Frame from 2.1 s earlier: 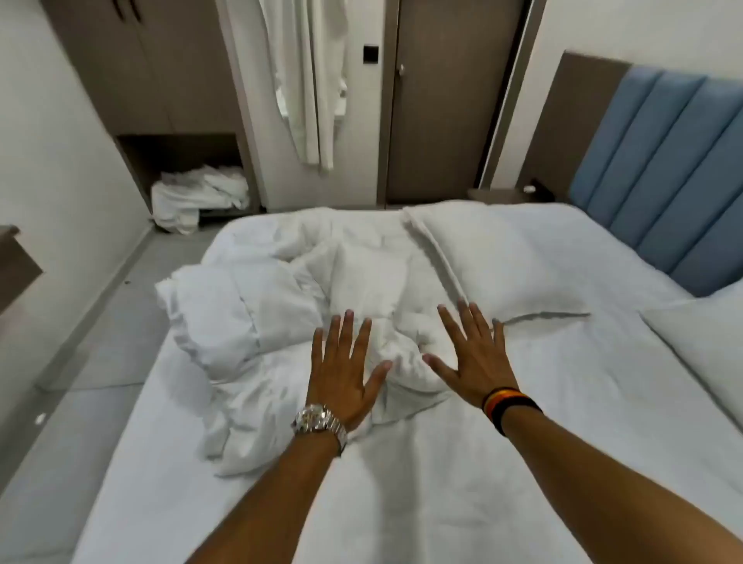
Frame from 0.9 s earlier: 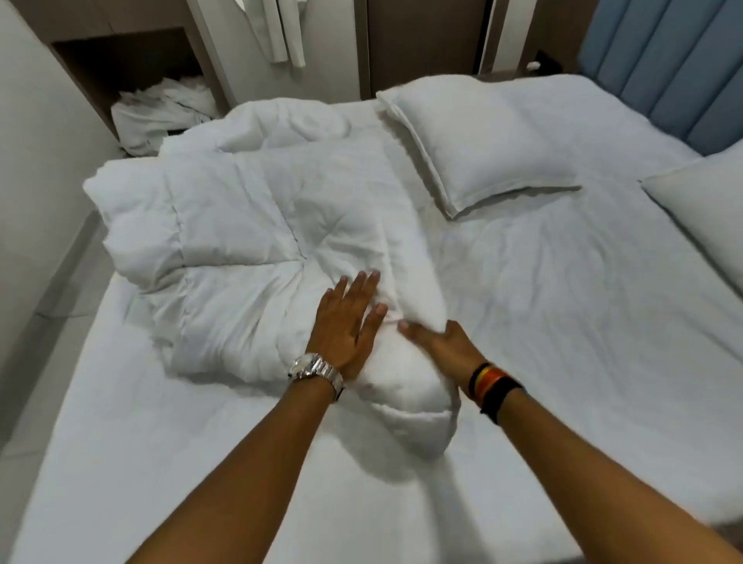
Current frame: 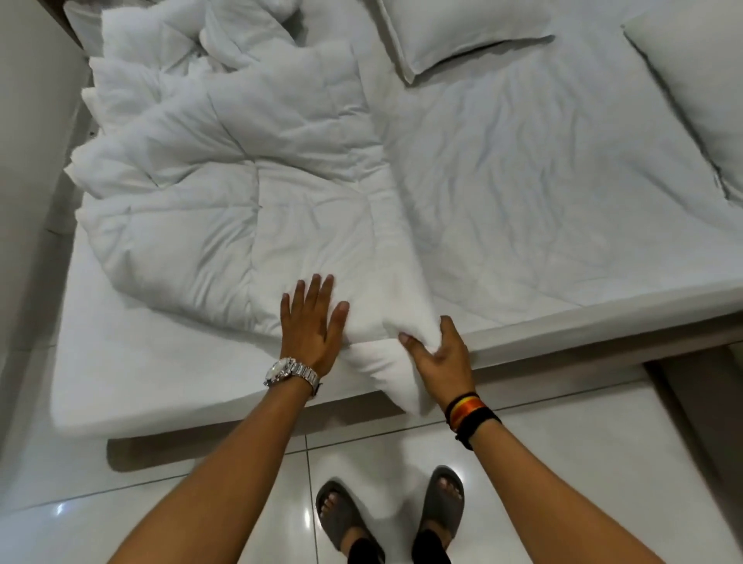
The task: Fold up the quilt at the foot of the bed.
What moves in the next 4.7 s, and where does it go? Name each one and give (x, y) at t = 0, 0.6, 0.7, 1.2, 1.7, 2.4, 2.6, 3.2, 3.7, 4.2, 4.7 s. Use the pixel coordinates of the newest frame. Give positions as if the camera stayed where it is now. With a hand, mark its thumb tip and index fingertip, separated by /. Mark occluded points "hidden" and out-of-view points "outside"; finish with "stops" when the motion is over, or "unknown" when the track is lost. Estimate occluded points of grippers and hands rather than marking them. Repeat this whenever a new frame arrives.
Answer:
white quilt: (250, 186) (270, 196) (257, 194) (226, 187) (208, 183) (157, 260) (172, 266) (111, 317) (138, 293) (171, 270) (182, 299)
left hand: (340, 302)/(328, 278) (362, 348)/(349, 313) (295, 341)/(271, 309) (160, 286)/(107, 289) (164, 252)/(147, 259) (144, 474)/(131, 418) (163, 485)/(138, 415) (36, 497)/(38, 463) (110, 513)/(100, 480) (131, 467)/(113, 443) (66, 504)/(64, 518)
right hand: (402, 337)/(422, 338) (402, 352)/(422, 311) (357, 342)/(369, 301) (199, 309)/(216, 267) (196, 297)/(221, 259) (169, 401)/(216, 349) (181, 391)/(220, 345) (110, 400)/(160, 346) (186, 437)/(222, 392) (205, 416)/(233, 374) (243, 414)/(265, 369)

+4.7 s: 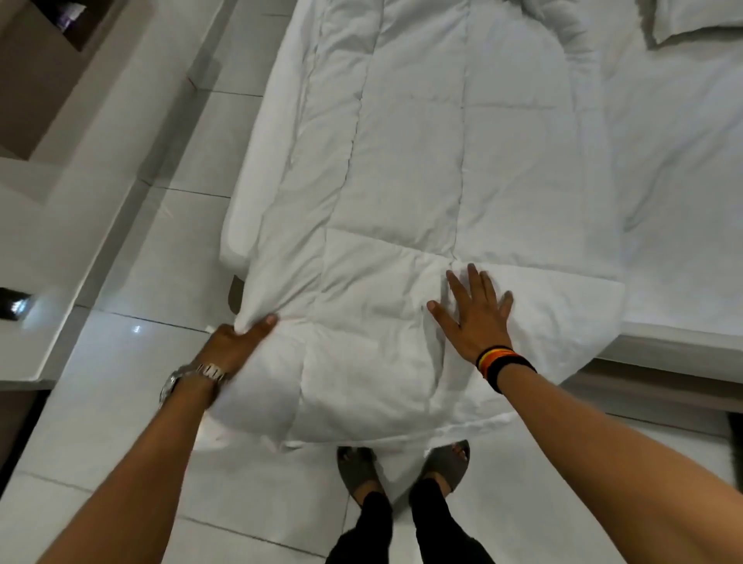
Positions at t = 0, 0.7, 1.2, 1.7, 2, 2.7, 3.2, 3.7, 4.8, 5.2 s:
white quilt: (435, 174) (458, 144) (470, 124) (443, 113) (420, 102) (413, 112) (410, 81) (423, 43) outside outside
left hand: (275, 315)/(247, 328) (398, 254)/(374, 229) (372, 211)/(343, 195) (339, 152)/(297, 148) (302, 145)/(267, 149) (308, 83)/(286, 96) (297, 67)/(271, 70) (368, 3)/(355, 8) outside outside
right hand: (434, 303)/(453, 273) (552, 269)/(583, 244) (549, 229)/(574, 208) (439, 189)/(466, 172) (390, 184)/(415, 166) (320, 194)/(354, 184) (303, 124)/(341, 132) (348, 54)/(380, 62) outside outside

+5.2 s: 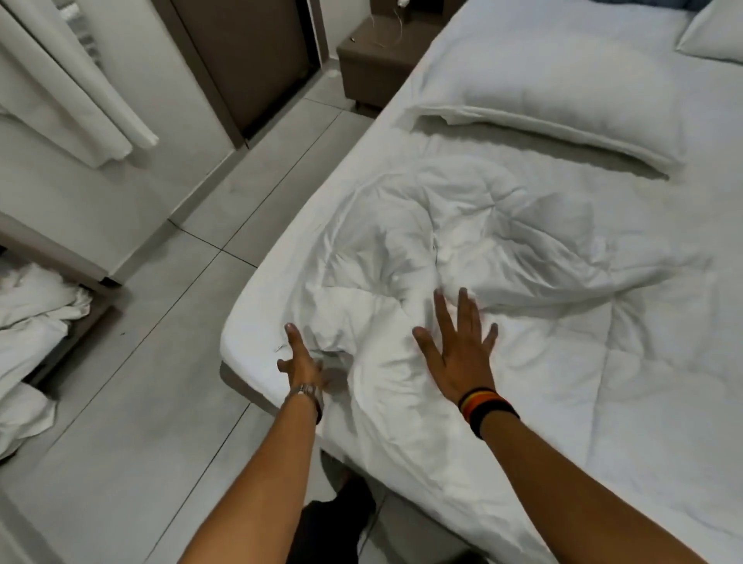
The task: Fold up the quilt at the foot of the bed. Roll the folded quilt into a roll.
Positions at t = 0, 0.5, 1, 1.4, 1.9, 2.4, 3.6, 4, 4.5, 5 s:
white quilt: (522, 343) (467, 298) (420, 279) (377, 278) (371, 274) (320, 226) (394, 147) (365, 178) (378, 225) (370, 236)
left hand: (287, 318)/(288, 360) (373, 257)/(323, 263) (255, 257)/(215, 223) (250, 215)/(222, 224) (273, 204)/(268, 229) (244, 211)/(245, 193) (329, 133)/(375, 126) (330, 125)/(350, 119) (308, 153)/(315, 168) (303, 188)/(307, 217)
right hand: (422, 328)/(440, 292) (383, 280)/(410, 253) (317, 278)/(345, 259) (299, 262)/(332, 249) (271, 238)/(309, 233) (259, 228)/(301, 235) (335, 165)/(360, 181) (299, 169)/(324, 192) (236, 236)/(245, 270) (234, 247)/(244, 281)

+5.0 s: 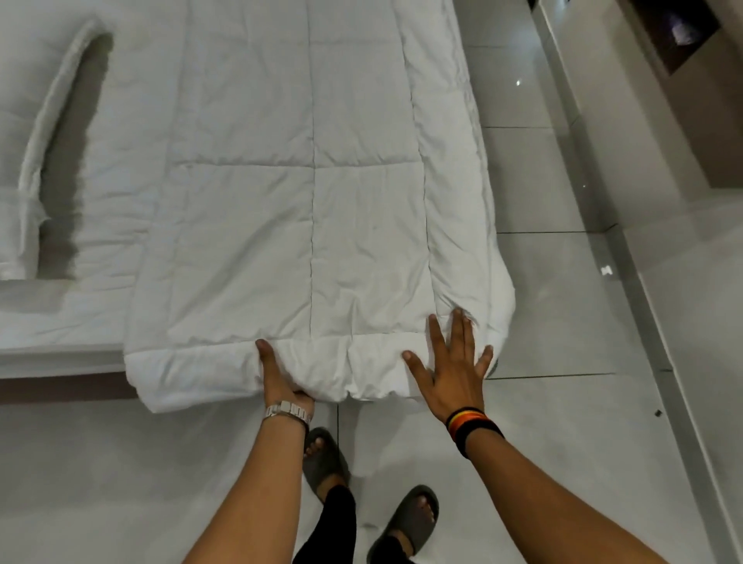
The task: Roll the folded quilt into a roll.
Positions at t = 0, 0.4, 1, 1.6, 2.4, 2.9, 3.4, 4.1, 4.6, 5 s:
white quilt: (319, 180) (332, 190) (350, 177) (349, 181) (326, 167) (306, 224) (297, 281) (248, 180) (287, 115) (294, 144)
left hand: (263, 337)/(292, 342) (328, 338)/(344, 339) (308, 366)/(320, 382) (226, 364)/(245, 383) (194, 330)/(225, 339) (129, 406)/(125, 431) (92, 524)/(104, 528) outside/(6, 351) (118, 240)/(109, 303) (135, 268)/(162, 304)
right hand: (410, 350)/(435, 315) (451, 338)/(511, 343) (475, 367)/(523, 358) (520, 349)/(543, 354) (478, 327)/(463, 342) (456, 382)/(468, 394) (459, 482)/(475, 483) (444, 231)/(482, 264) (435, 228)/(465, 283) (419, 222)/(449, 274)

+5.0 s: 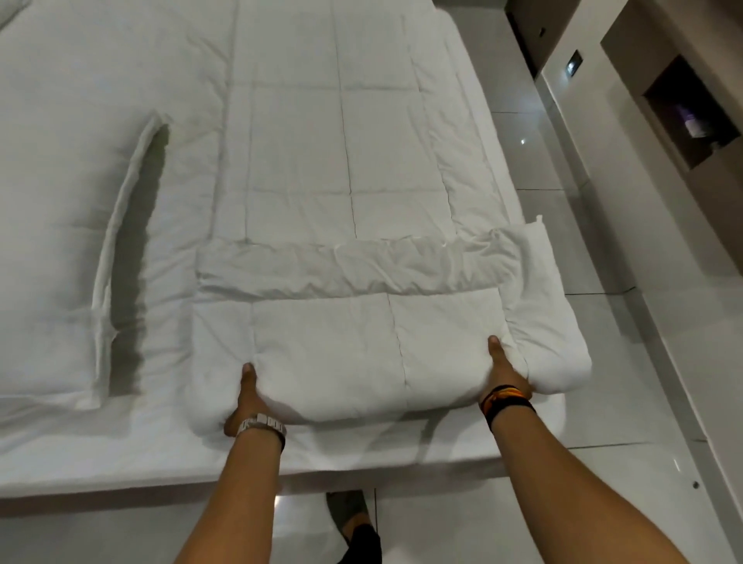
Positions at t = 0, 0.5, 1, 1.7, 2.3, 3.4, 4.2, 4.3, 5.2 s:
white quilt: (366, 256) (385, 318) (415, 343) (360, 224) (387, 281) (377, 208) (391, 279) (393, 327) (364, 176)
left hand: (210, 390)/(228, 417) (209, 440)/(173, 465) (176, 467)/(165, 468) (227, 301)/(253, 314) (228, 371)/(208, 404) (251, 246)/(255, 286) (245, 334)/(204, 406) (233, 393)/(185, 470) (262, 208)/(274, 257)
right hand: (494, 337)/(516, 381) (528, 409)/(542, 419) (581, 388)/(624, 425) (491, 278)/(486, 319) (525, 350)/(529, 388) (503, 225)/(517, 292) (513, 321)/(561, 376) (529, 368)/(580, 424) (477, 191)/(474, 255)

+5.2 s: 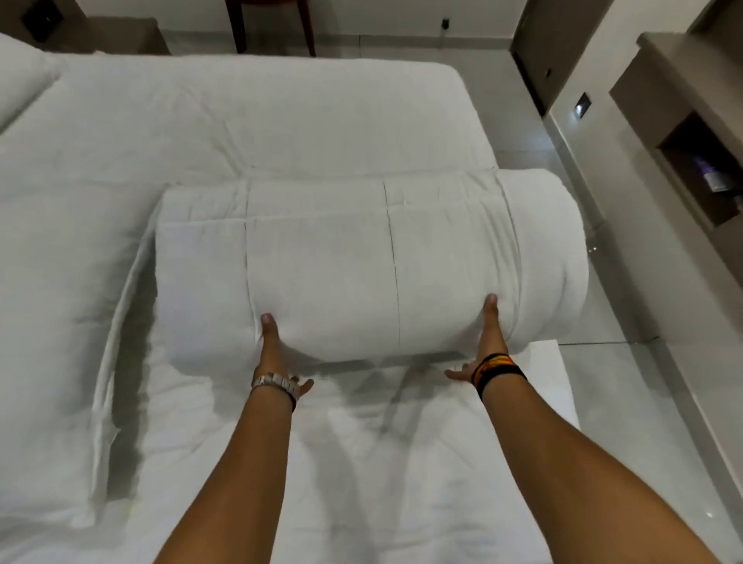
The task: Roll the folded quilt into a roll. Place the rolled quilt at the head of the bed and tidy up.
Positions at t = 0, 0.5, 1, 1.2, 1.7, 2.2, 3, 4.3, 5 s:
white quilt: (371, 267) (367, 262) (390, 439) (393, 459) (379, 420) (370, 382) (387, 390) (354, 398) outside
left hand: (267, 310)/(280, 345) (281, 292)/(269, 326) (249, 476)/(225, 523) (239, 506)/(192, 538) (329, 400)/(296, 357) (326, 325)/(289, 289) (308, 326)/(271, 314) (233, 472)/(210, 514) outside
right hand: (489, 290)/(488, 340) (453, 283)/(468, 302) (525, 452)/(541, 476) (552, 487)/(571, 497) (477, 416)/(515, 386) (467, 330)/(499, 295) (479, 291)/(495, 265) (325, 302)/(335, 293) outside

